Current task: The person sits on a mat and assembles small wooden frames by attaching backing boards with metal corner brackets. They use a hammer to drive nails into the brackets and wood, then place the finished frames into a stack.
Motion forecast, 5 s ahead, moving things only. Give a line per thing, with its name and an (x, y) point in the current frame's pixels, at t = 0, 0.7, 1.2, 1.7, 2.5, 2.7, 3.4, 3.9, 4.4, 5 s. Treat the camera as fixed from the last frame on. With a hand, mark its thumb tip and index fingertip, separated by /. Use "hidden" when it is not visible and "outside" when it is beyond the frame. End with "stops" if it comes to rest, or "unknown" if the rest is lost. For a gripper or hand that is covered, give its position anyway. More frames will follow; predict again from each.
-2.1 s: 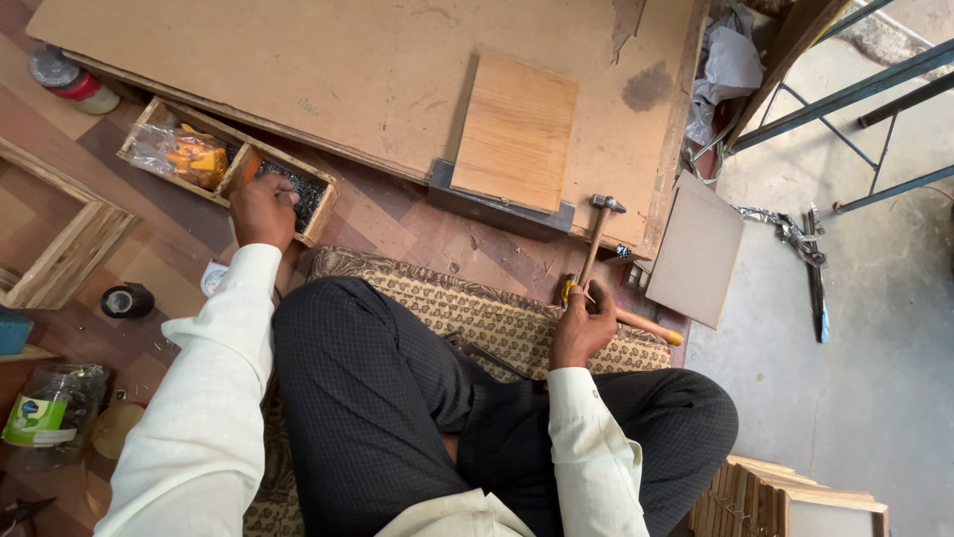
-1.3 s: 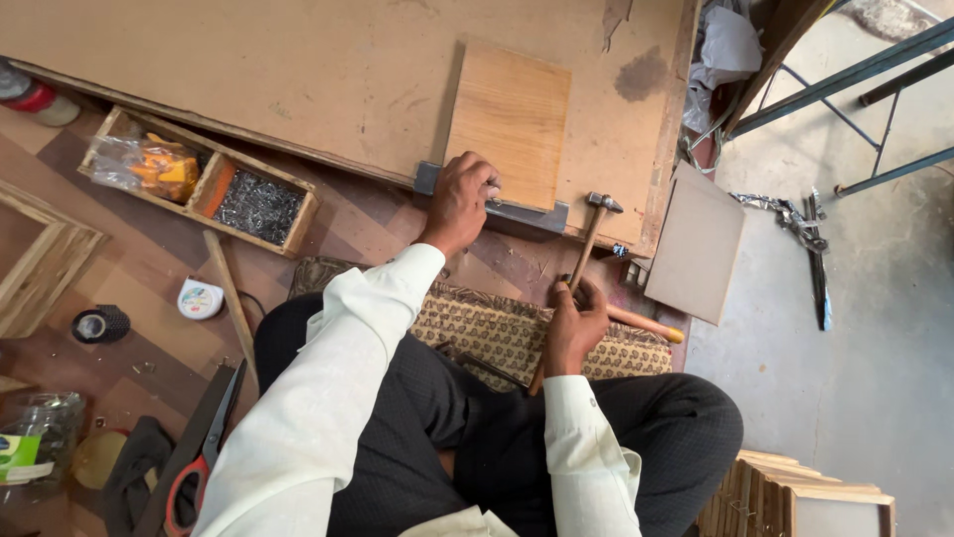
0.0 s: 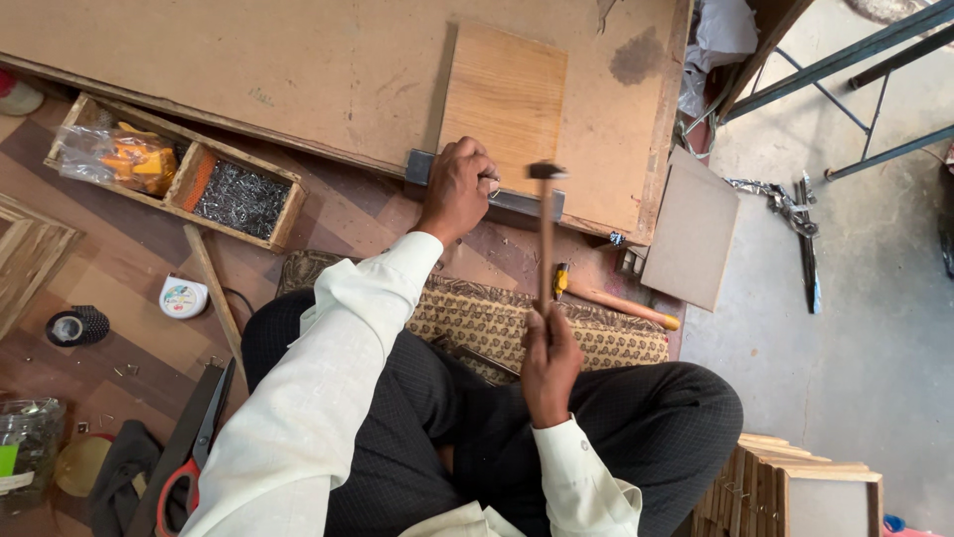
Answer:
wooden-handled metal hammer: (546, 254) (533, 256) (573, 221) (550, 240) (582, 254) (577, 254) (560, 260) stops
wooden frame with tan backing: (502, 113) (503, 112) (508, 111) (505, 110) (504, 110) (506, 109) (577, 236) outside (843, 534) (855, 535)
left hand: (490, 180)/(492, 178) (486, 179)/(493, 181) (476, 172)/(477, 168) (475, 170)/(479, 160) (488, 195)/(487, 179) (486, 192)/(488, 191) (477, 302)/(476, 297) (421, 255)/(415, 252) (424, 263)/(414, 260) (455, 287)/(450, 280)
right hand: (533, 315)/(535, 302) (536, 312)/(545, 298) (560, 303)/(572, 279) (556, 306)/(567, 287) (570, 298)/(555, 305) (559, 291)/(548, 290) (558, 275)/(543, 259) (848, 448)/(861, 457) (750, 444)/(760, 459) (695, 315)/(711, 319)

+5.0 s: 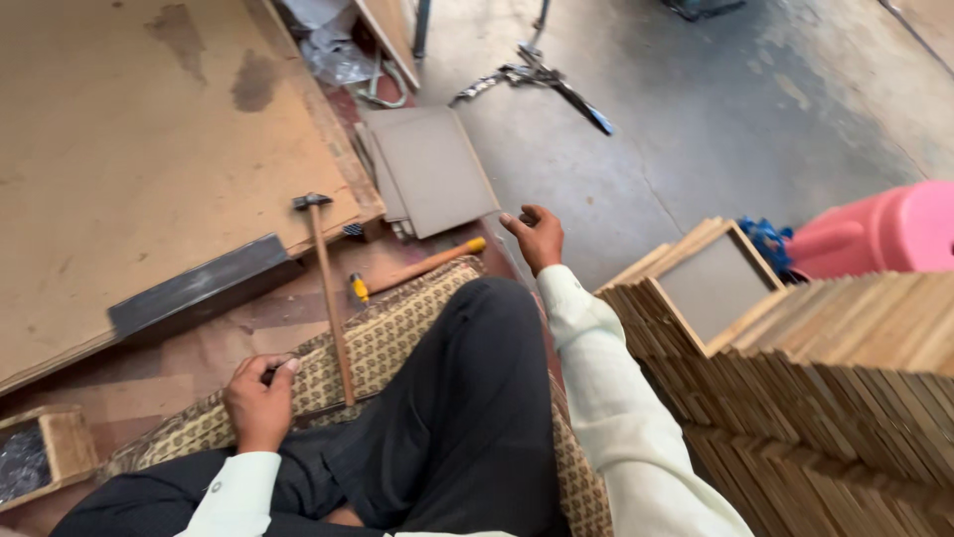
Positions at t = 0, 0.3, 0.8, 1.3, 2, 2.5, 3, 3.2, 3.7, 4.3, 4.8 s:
grey wood-grain backing board: (435, 169) (434, 167) (432, 172) (439, 143) (452, 140) (389, 110) (341, 115) (344, 131) (350, 146) (377, 133) (375, 137)
open wooden frame: hidden hidden hidden hidden hidden hidden outside outside outside (61, 205) (38, 237)
left hand: (290, 364)/(283, 362) (296, 360)/(290, 361) (303, 346)/(295, 350) (303, 340)/(293, 342) (310, 334)/(300, 343) (139, 401)/(138, 404) outside outside outside (9, 338)/(16, 311) (161, 244)/(149, 236)
right hand: (506, 217)/(526, 208) (480, 202)/(496, 192) (490, 196)/(493, 202) (506, 162)/(506, 157) (524, 144)/(521, 146) (469, 171)/(475, 174) (404, 159)/(406, 164) (412, 152)/(410, 159) (440, 142)/(435, 144) (468, 151)/(460, 153) (463, 150)/(459, 156)

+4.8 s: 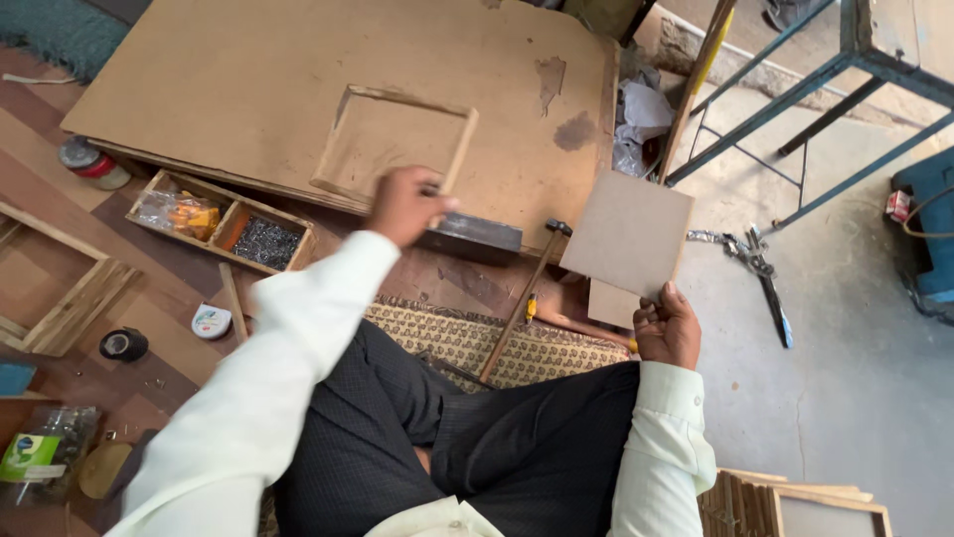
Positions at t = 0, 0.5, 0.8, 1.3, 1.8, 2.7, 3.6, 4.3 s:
grey wood-grain backing board: (628, 234) (619, 232) (557, 207) (440, 176) (433, 186) (442, 185) (439, 229) (440, 181)
open wooden frame: (395, 149) (434, 185) (434, 185) (432, 188) (431, 190) (440, 189) (423, 169) (438, 185)
left hand: (452, 202)/(447, 192) (496, 261)/(494, 237) (415, 212)/(421, 209) (374, 199)/(371, 174) (378, 223)/(375, 194) (384, 218)/(383, 198) (400, 181)/(398, 175) (388, 218)/(381, 189)
right hand: (672, 286)/(665, 287) (656, 287)/(651, 283) (619, 268)/(616, 260) (496, 246)/(502, 227) (485, 245)/(491, 234) (495, 238)/(497, 231) (492, 188)/(510, 164) (497, 239)/(511, 222)

